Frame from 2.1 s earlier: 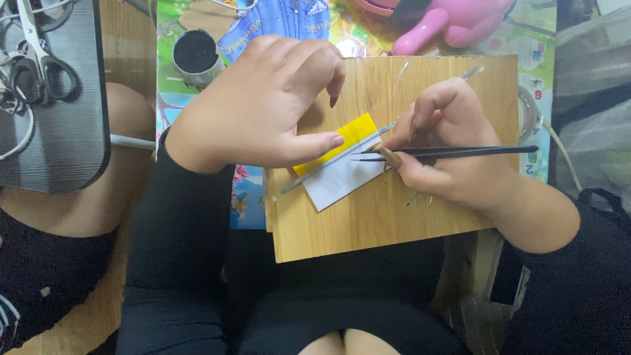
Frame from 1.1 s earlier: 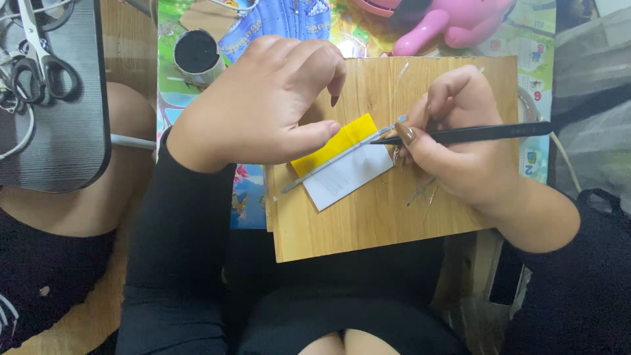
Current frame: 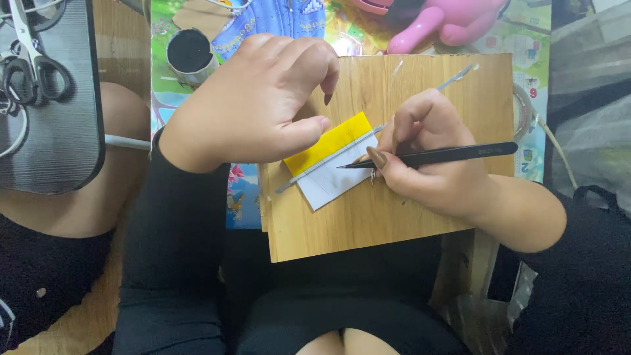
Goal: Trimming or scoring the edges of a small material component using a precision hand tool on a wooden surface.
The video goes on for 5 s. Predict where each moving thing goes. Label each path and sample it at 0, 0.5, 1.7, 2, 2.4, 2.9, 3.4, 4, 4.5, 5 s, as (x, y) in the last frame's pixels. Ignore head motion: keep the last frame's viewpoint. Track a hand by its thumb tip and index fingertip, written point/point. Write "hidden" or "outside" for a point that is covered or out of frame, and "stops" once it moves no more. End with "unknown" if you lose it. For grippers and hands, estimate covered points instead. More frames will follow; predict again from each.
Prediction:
black precision tweezers: (428, 157) (428, 156) (439, 153) (439, 151) (440, 150) (442, 147) (425, 147) stops
left hand: (317, 119)/(321, 90) (315, 120)/(322, 91) (335, 154)/(324, 94) (340, 142)/(325, 93) (337, 140)/(323, 93) (337, 136)/(325, 93) (337, 123)/(323, 90) stops
right hand: (375, 156)/(400, 140) (377, 154)/(402, 140) (387, 147)/(417, 128) (388, 146)/(417, 125) (389, 146)/(416, 125) (389, 144)/(419, 125) (374, 157)/(400, 127) stops

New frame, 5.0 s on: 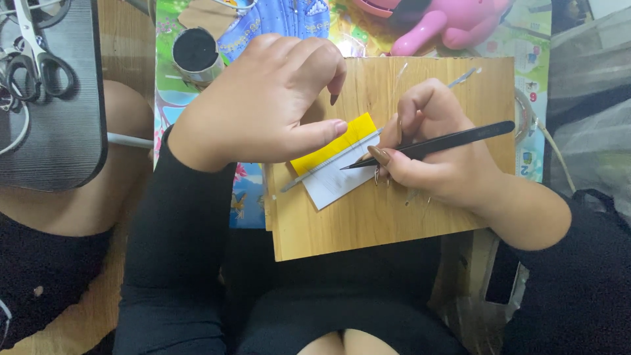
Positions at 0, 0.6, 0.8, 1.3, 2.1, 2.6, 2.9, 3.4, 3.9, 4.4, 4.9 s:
black precision tweezers: (428, 147) (427, 147) (427, 147) (429, 147) (450, 138) (455, 134) (454, 132) (456, 129) (436, 138) (429, 132) (429, 131)
left hand: (339, 123)/(328, 92) (331, 139)/(327, 95) (330, 142)/(327, 95) (337, 153)/(328, 96) (345, 141)/(330, 94) (344, 139)/(330, 94) (344, 139)/(331, 94) (344, 139)/(331, 94) (345, 119)/(330, 91) stops
right hand: (379, 156)/(404, 126) (377, 156)/(400, 127) (378, 155)/(402, 126) (378, 155)/(403, 126) (398, 139)/(425, 114) (401, 130)/(432, 109) (401, 128)/(430, 108) (399, 126)/(433, 106) (386, 151)/(411, 120) (378, 151)/(403, 116) (378, 153)/(404, 118)

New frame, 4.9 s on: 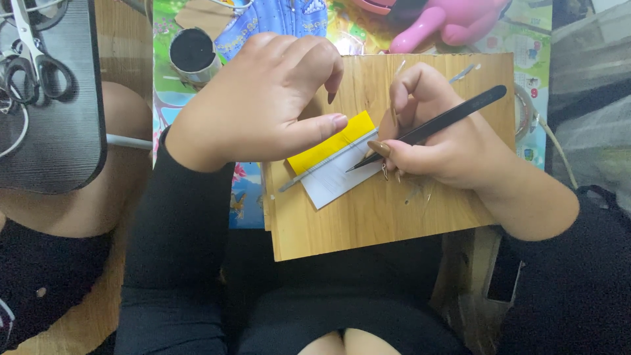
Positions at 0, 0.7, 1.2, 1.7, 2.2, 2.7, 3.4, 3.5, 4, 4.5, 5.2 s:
black precision tweezers: (427, 129) (426, 128) (448, 126) (449, 123) (454, 119) (437, 153) (436, 154) (436, 154) (436, 154) (435, 154) (448, 149)
left hand: (342, 118)/(327, 88) (337, 149)/(326, 91) (343, 138)/(327, 91) (341, 135)/(327, 91) (341, 130)/(327, 90) (343, 117)/(326, 91) (341, 118)/(327, 90) (341, 118)/(327, 90) (340, 119)/(326, 91) (334, 135)/(324, 93) (341, 147)/(328, 93)
right hand: (376, 151)/(401, 116) (376, 148)/(402, 114) (396, 137)/(425, 102) (399, 134)/(425, 99) (399, 125)/(430, 97) (385, 153)/(416, 130) (381, 155)/(413, 134) (380, 154)/(412, 134) (380, 155)/(413, 135) (382, 156)/(409, 137) (394, 144)/(427, 125)

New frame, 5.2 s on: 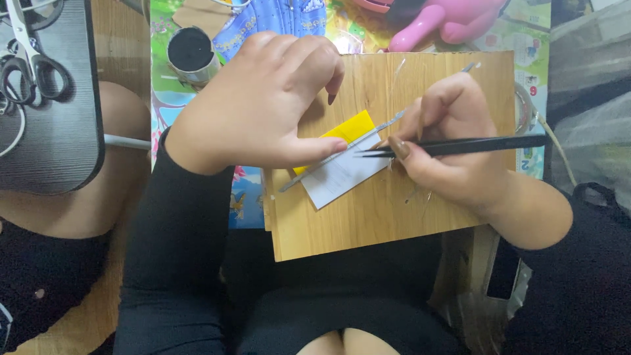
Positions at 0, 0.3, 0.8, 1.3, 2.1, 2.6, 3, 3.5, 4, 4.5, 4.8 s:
black precision tweezers: (450, 147) (450, 142) (449, 141) (450, 134) (434, 133) (433, 134) (432, 134) (432, 134) (447, 133) (445, 129) (448, 127)
left hand: (342, 145)/(328, 91) (342, 138)/(327, 90) (339, 134)/(327, 91) (341, 126)/(326, 91) (341, 120)/(327, 88) (340, 121)/(326, 89) (336, 128)/(326, 90) (336, 150)/(326, 89) (343, 140)/(329, 91) (344, 137)/(328, 90) (343, 119)/(328, 89)
right hand: (395, 142)/(428, 123) (396, 141)/(429, 117) (395, 140)/(425, 118) (395, 134)/(429, 112) (382, 148)/(407, 115) (384, 146)/(410, 116) (384, 147)/(408, 116) (383, 147)/(408, 116) (393, 135)/(426, 108) stops

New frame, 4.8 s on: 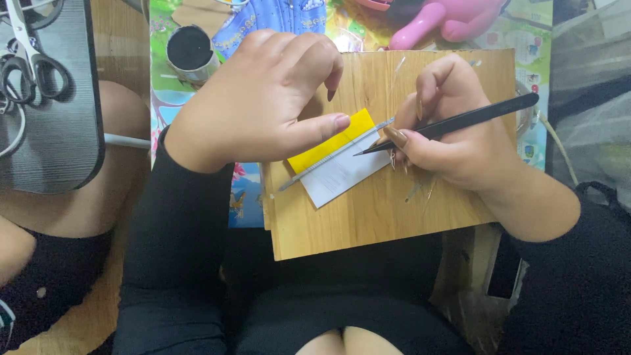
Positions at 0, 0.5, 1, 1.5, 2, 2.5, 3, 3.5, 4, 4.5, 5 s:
black precision tweezers: (447, 125) (435, 132) (434, 133) (434, 134) (433, 133) (457, 120) (450, 122) (448, 122) (457, 116) (453, 124) (449, 125)
left hand: (342, 118)/(327, 88) (341, 116)/(328, 87) (343, 118)/(325, 88) (341, 120)/(326, 88) (341, 145)/(326, 90) (350, 141)/(327, 90) (347, 132)/(327, 88) (346, 132)/(325, 89) (346, 128)/(326, 90) (345, 126)/(326, 89) (346, 122)/(325, 88)
right hand: (394, 135)/(424, 106) (385, 145)/(409, 114) (384, 148)/(409, 116) (384, 149)/(409, 117) (385, 148)/(409, 117) (399, 126)/(432, 97) (397, 130)/(428, 99) (396, 129)/(426, 98) (401, 121)/(433, 95) (399, 130)/(426, 104) (397, 135)/(426, 107)

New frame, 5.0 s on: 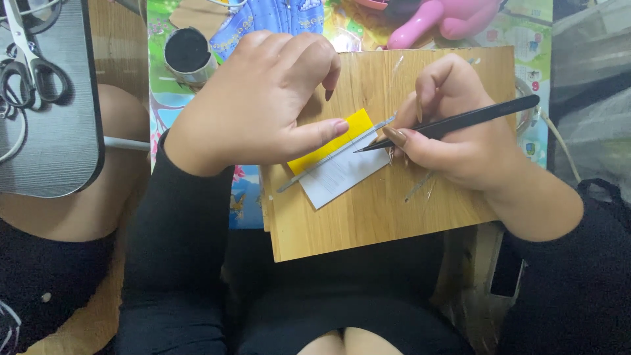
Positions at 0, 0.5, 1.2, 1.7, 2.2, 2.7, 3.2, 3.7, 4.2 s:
black precision tweezers: (448, 124) (444, 136) (441, 142) (441, 142) (440, 143) (440, 143) (442, 143) (451, 134) (450, 132)
left hand: (344, 123)/(323, 88) (345, 111)/(325, 88) (341, 113)/(324, 88) (343, 113)/(323, 88) (337, 118)/(322, 89) (332, 124)/(319, 90) (341, 149)/(325, 90) (344, 131)/(324, 90) (344, 125)/(322, 90)
right hand: (396, 134)/(425, 106) (393, 140)/(421, 119) (388, 147)/(416, 130) (389, 145)/(418, 129) (389, 145)/(415, 131) (386, 145)/(415, 131) (389, 144)/(416, 128) (399, 133)/(426, 112) (395, 133)/(423, 113)

